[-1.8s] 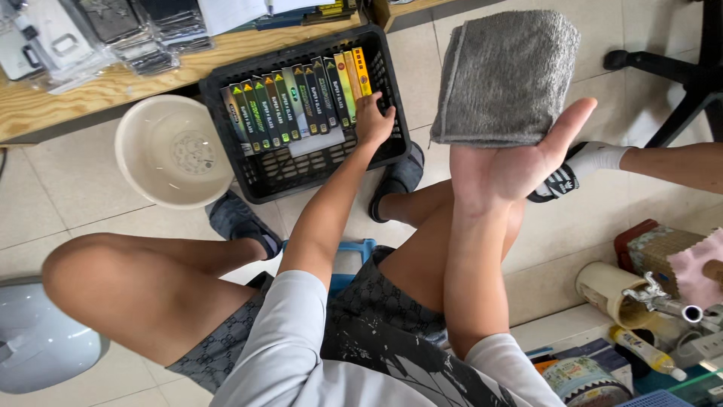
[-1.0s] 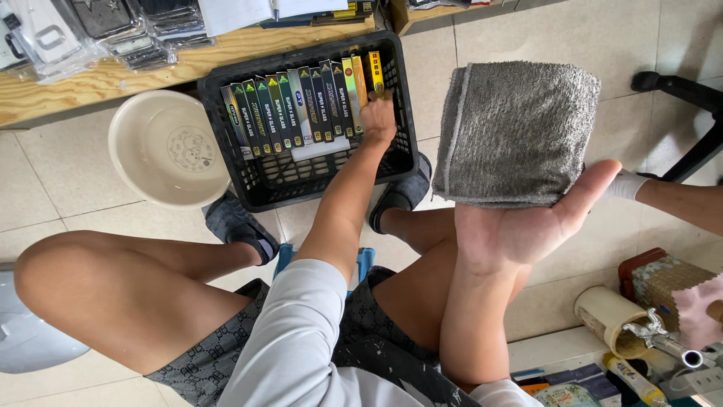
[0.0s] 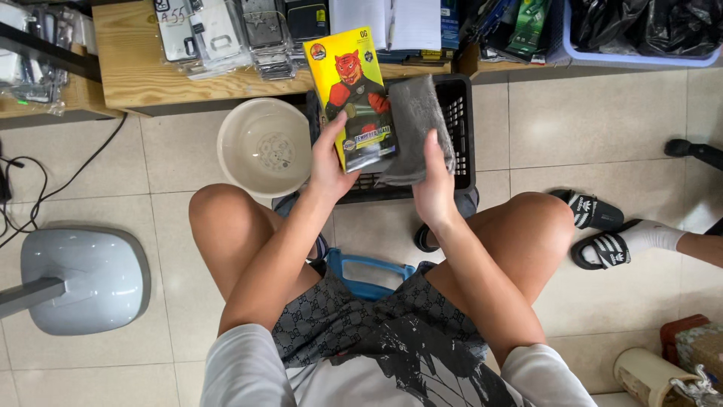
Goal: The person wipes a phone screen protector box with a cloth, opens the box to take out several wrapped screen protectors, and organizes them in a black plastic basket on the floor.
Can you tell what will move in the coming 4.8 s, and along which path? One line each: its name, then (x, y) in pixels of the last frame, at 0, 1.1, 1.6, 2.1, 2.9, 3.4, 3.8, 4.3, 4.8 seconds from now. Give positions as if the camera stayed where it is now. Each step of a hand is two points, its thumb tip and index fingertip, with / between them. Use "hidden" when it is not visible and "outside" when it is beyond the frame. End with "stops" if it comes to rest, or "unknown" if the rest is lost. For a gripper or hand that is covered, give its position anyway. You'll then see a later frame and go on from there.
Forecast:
folded grey cloth: (418, 124) (435, 72) (411, 122) (415, 119) (454, 98) (408, 136) (368, 147) (442, 88) (429, 121)
yellow screen protector box: (351, 99) (396, 138) (339, 88) (380, 113) (394, 135) (362, 93) (356, 103) (402, 169) (357, 119)
left hand: (344, 106)/(358, 103) (381, 134)/(406, 107) (318, 84)/(327, 70) (371, 116)/(352, 72) (398, 170)/(373, 88) (344, 97)/(324, 66) (344, 103)/(372, 95) (414, 161)/(417, 116) (350, 106)/(366, 84)
right hand: (441, 143)/(429, 134) (454, 89)/(429, 72) (446, 132)/(417, 100) (418, 133)/(428, 80) (488, 97)/(427, 78) (376, 142)/(387, 119) (364, 172)/(371, 113) (451, 113)/(454, 74) (473, 125)/(425, 93)

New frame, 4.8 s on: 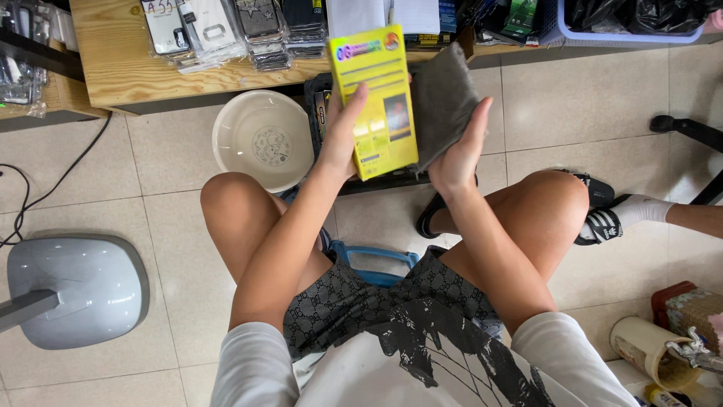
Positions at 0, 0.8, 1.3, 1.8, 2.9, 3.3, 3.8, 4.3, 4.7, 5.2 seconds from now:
folded grey cloth: (443, 102) (461, 71) (458, 88) (424, 98) (426, 95) (397, 121) (410, 131) (411, 154) (388, 142) (349, 139)
yellow screen protector box: (374, 102) (416, 146) (416, 110) (392, 115) (361, 85) (339, 77) (327, 68) (369, 91) (328, 98) (349, 83)
left hand: (367, 88)/(379, 67) (414, 130)/(398, 79) (411, 128)/(406, 100) (404, 119)/(399, 94) (357, 86)/(339, 74) (330, 78)/(315, 68) (304, 64)/(307, 62) (308, 85)/(349, 63) (283, 68)/(335, 71) (332, 76)/(344, 90)
right hand: (489, 103)/(437, 74) (481, 93)/(442, 80) (466, 107)/(445, 62) (429, 109)/(420, 71) (411, 108)/(409, 86) (393, 124)/(400, 91) (435, 115)/(419, 97) (417, 110)/(397, 106) (402, 121)/(395, 141) (363, 178)/(352, 134)

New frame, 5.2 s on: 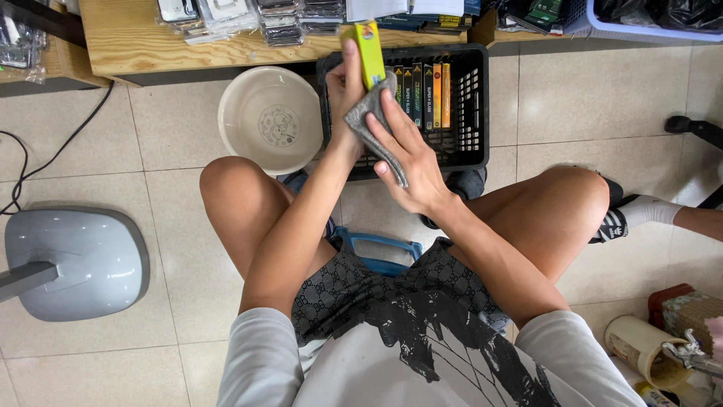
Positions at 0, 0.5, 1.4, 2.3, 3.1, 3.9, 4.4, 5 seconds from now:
folded grey cloth: (368, 122) (435, 60) (287, 118) (277, 113) stops
yellow screen protector box: (368, 62) (416, 138) (394, 124) (412, 118) (429, 100) (418, 106) stops
left hand: (352, 53)/(360, 69) (410, 101)/(403, 117) (391, 90)/(407, 68) (406, 93)/(424, 89) (437, 128)/(418, 61) (420, 129)/(428, 72) (409, 133)/(417, 71) (423, 134)/(414, 100)
right hand: (379, 164)/(371, 117) (448, 81)/(444, 29) (294, 112)/(296, 103) (476, 54)/(444, 43) (425, 111)/(450, 101) (421, 113)/(441, 91) (445, 105)/(445, 96) (449, 86)/(448, 69)

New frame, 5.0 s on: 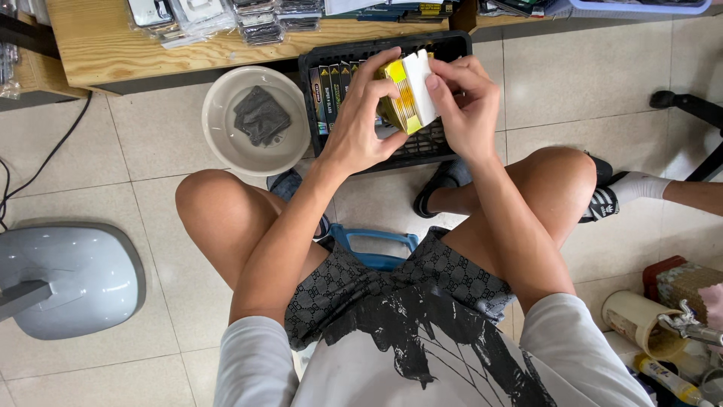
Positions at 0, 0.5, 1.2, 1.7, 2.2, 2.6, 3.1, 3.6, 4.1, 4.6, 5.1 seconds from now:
yellow screen protector box: (404, 95) (409, 96) (393, 84) (393, 85) (397, 103) (395, 109) (373, 96) (400, 63) (422, 69) (365, 54) (249, 23)
stack of white wrapped screen protectors: (411, 99) (414, 101) (397, 84) (398, 83) (406, 101) (407, 105) hidden hidden hidden (419, 98) (393, 73)
left hand: (409, 128)/(397, 93) (415, 128)/(407, 95) (406, 113)/(374, 48) (410, 120)/(377, 46) (415, 139)/(389, 62) (418, 144)/(398, 64) (399, 125)/(405, 66) (423, 103)/(350, 30) (433, 137)/(408, 36) (388, 107)/(374, 25) (229, 52)/outside
right hand: (431, 78)/(429, 60) (440, 78)/(443, 59) (429, 107)/(423, 121) (410, 118)/(426, 92) (406, 146)/(413, 79) (411, 148)/(419, 61) (396, 104)/(409, 64) (449, 61)/(461, 33) (427, 70)/(397, 63) (425, 70)/(403, 70) (441, 70)/(432, 64)

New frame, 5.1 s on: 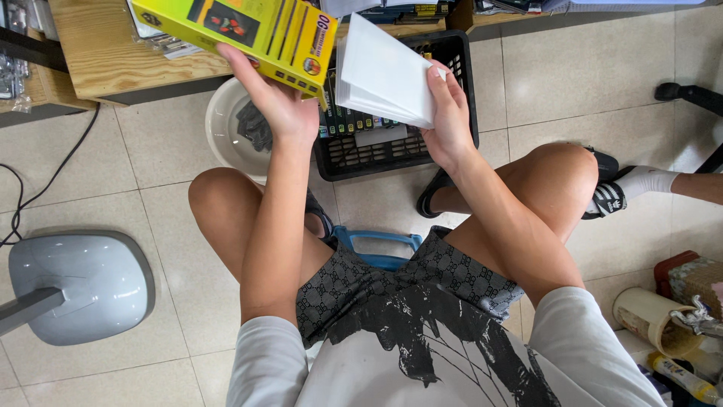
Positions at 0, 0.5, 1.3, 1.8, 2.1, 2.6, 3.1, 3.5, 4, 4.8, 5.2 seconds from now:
yellow screen protector box: (243, 32) (283, 52) (253, 51) (248, 51) (266, 58) (316, 67) (358, 127) (356, 131) (359, 141) (364, 146) (346, 144)
stack of white wrapped screen protectors: (386, 75) (424, 63) (386, 147) (389, 151) (387, 149) (394, 151) (404, 149) (422, 158) (426, 118) (410, 124) (403, 115)
left hand: (223, 61)/(246, 6) (236, 53)/(289, 19) (224, 55)/(286, 23) (220, 55)/(277, 22) (233, 56)/(294, 24) (305, 53)/(337, 43) (374, 161)/(351, 113) (367, 159)/(350, 120) (365, 154)/(363, 127) (356, 147)/(354, 149) (346, 79)/(358, 81)
right hand: (433, 70)/(424, 65) (468, 60)/(458, 56) (398, 121)/(424, 134) (392, 128)/(425, 135) (400, 124)/(423, 133) (405, 126)/(433, 136) (416, 134)/(425, 135) (428, 135)/(442, 144) (439, 98)/(451, 101) (423, 102)/(436, 106) (412, 94)/(427, 87)

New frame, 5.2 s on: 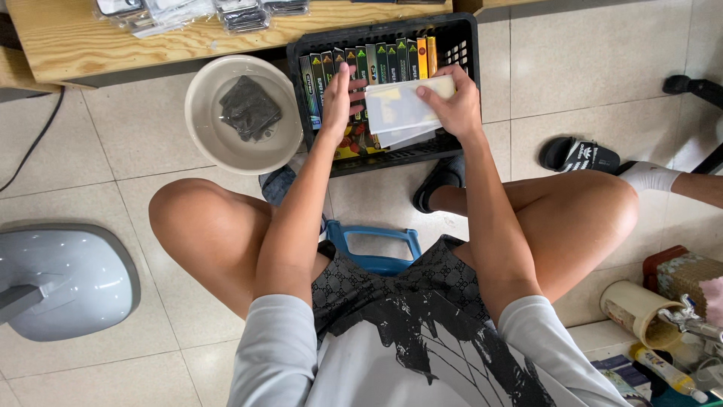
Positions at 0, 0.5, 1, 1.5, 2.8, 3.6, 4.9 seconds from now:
stack of white wrapped screen protectors: (407, 110) (387, 159) (367, 100) (389, 87) (393, 105) (398, 94) (402, 82)
left hand: (344, 67)/(357, 67) (391, 183)/(418, 152) (391, 102)/(383, 78) (398, 90)/(388, 75) (397, 100)/(383, 93) (378, 82)/(363, 68) (356, 76)/(339, 63)
right hand: (418, 88)/(435, 79) (382, 151)/(393, 103) (393, 132)/(396, 103) (406, 93)/(414, 89) (476, 66)/(452, 79) (423, 74)/(436, 82) (445, 73)/(453, 77)

